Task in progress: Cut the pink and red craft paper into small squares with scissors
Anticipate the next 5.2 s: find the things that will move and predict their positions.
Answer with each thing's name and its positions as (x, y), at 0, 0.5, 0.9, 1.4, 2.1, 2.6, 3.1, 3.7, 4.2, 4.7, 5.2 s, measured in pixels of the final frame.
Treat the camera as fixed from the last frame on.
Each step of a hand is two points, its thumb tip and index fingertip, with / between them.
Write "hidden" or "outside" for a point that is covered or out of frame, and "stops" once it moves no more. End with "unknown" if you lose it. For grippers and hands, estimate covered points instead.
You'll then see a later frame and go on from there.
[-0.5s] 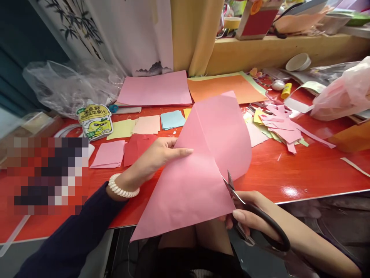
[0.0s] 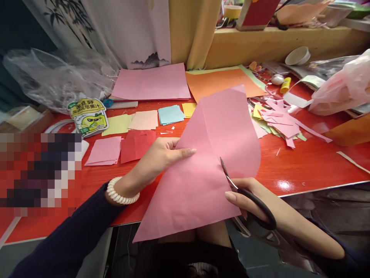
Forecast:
pink paper sheet: (191, 185) (192, 187) (192, 187) (191, 187) (193, 188) (193, 188) (193, 190) (195, 191) (195, 193) (196, 195) (195, 198)
black-handled scissors: (236, 188) (233, 183) (232, 181) (232, 181) (230, 179) (229, 179) (229, 179) (228, 178) stops
pink paper strip: (232, 133) (233, 136) (233, 134) (231, 136) (226, 135) (224, 136) (226, 137) (224, 137) (224, 138) (225, 141) (226, 141)
left hand: (199, 152)/(195, 155) (199, 155)/(197, 157) (199, 154)/(197, 157) (198, 154)/(197, 157) (197, 153)/(195, 157) (197, 154)/(194, 159) (198, 155)/(195, 162) (199, 157)/(196, 164) (200, 160)/(197, 165) (202, 162)/(199, 168) (203, 164)/(201, 170)
right hand: (217, 197)/(238, 208) (215, 191)/(238, 200) (215, 190)/(240, 198) (216, 190)/(239, 198) (213, 186)/(239, 196) (213, 185)/(232, 196) (213, 184)/(238, 194) (213, 182)/(239, 192) (211, 182)/(241, 190) stops

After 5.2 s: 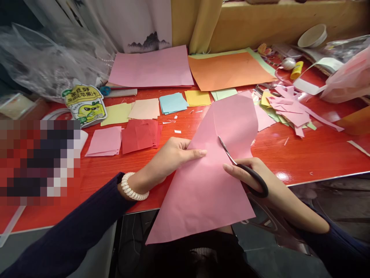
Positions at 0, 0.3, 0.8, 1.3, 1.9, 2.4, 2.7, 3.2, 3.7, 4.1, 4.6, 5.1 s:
pink paper sheet: (202, 187) (203, 187) (206, 192) (205, 196) (204, 198) (198, 198) (196, 200) (195, 200) (198, 201) (196, 201) (198, 201) (199, 203)
black-handled scissors: (236, 164) (235, 165) (235, 164) (234, 162) (234, 161) (229, 168) (225, 169) (223, 168) (223, 167) (222, 166) stops
pink paper strip: (236, 127) (235, 128) (236, 128) (234, 127) (234, 127) (232, 131) (228, 134) (225, 135) stops
right hand: (218, 169)/(248, 179) (218, 169)/(247, 178) (219, 167)/(244, 181) (218, 166)/(241, 181) (219, 165)/(242, 178) (211, 175)/(240, 184) (208, 176)/(237, 183) (206, 175)/(235, 182) (207, 175)/(235, 180) (206, 173)/(234, 180) (206, 171)/(232, 179) (204, 170)/(230, 179)

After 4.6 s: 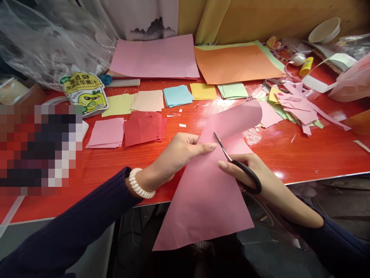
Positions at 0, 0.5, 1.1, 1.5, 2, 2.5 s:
pink paper sheet: (206, 196) (207, 198) (199, 201) (202, 201) (204, 197) (206, 194)
left hand: (223, 146)/(215, 158) (223, 147)/(217, 160) (219, 138)/(214, 149) (219, 141)/(215, 152) (219, 144)/(205, 158) (219, 145)/(218, 157)
right hand: (214, 166)/(241, 175) (213, 165)/(239, 174) (211, 166)/(234, 178) (211, 166)/(237, 175) (210, 166)/(235, 176) (210, 167)/(235, 175)

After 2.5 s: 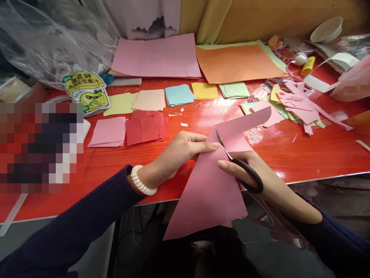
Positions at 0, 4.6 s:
pink paper sheet: (209, 193) (202, 190)
black-handled scissors: (231, 159) (268, 139)
pink paper strip: (238, 130) (238, 155)
left hand: (222, 143)/(220, 156) (166, 188)/(123, 161)
right hand: (213, 166)/(237, 174) (301, 144)/(285, 137)

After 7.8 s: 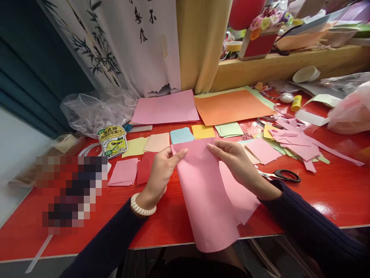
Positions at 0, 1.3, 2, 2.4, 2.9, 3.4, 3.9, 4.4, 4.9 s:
pink paper sheet: (206, 195) (218, 205) (220, 207) (219, 205) (217, 201) (228, 208) (224, 220) (219, 220) (218, 189)
left hand: (188, 150)/(190, 149) (194, 156)/(178, 171) (190, 153)/(190, 150) (189, 153)/(189, 150) (190, 155)/(178, 167) (189, 153)/(179, 166) (190, 156)/(177, 171) (191, 159)/(187, 171) (199, 175)/(197, 183)
right hand: (209, 145)/(215, 158) (208, 148)/(211, 162) (209, 146)/(208, 160) (208, 148)/(210, 160) (214, 144)/(211, 155) (214, 145)/(217, 158) (194, 144)/(192, 145) (188, 141)/(190, 147) (202, 131)/(202, 136)

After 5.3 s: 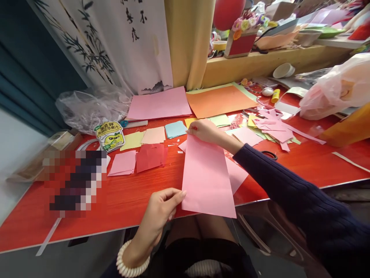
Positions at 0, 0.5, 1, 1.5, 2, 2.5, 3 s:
pink paper sheet: (207, 175) (198, 165) (256, 203) (221, 190) (217, 196) (216, 191) (228, 164)
left hand: (188, 192)/(185, 204) (200, 253)/(203, 270) (192, 166)/(191, 162) (205, 164)/(201, 165) (207, 166)/(206, 163) (206, 164)/(205, 165) (211, 181)/(205, 189)
right hand: (189, 131)/(192, 136) (195, 118)/(194, 124) (240, 239)/(232, 244) (243, 192)/(244, 168) (223, 157)/(220, 163) (227, 152)/(224, 158) (245, 121)/(237, 128)

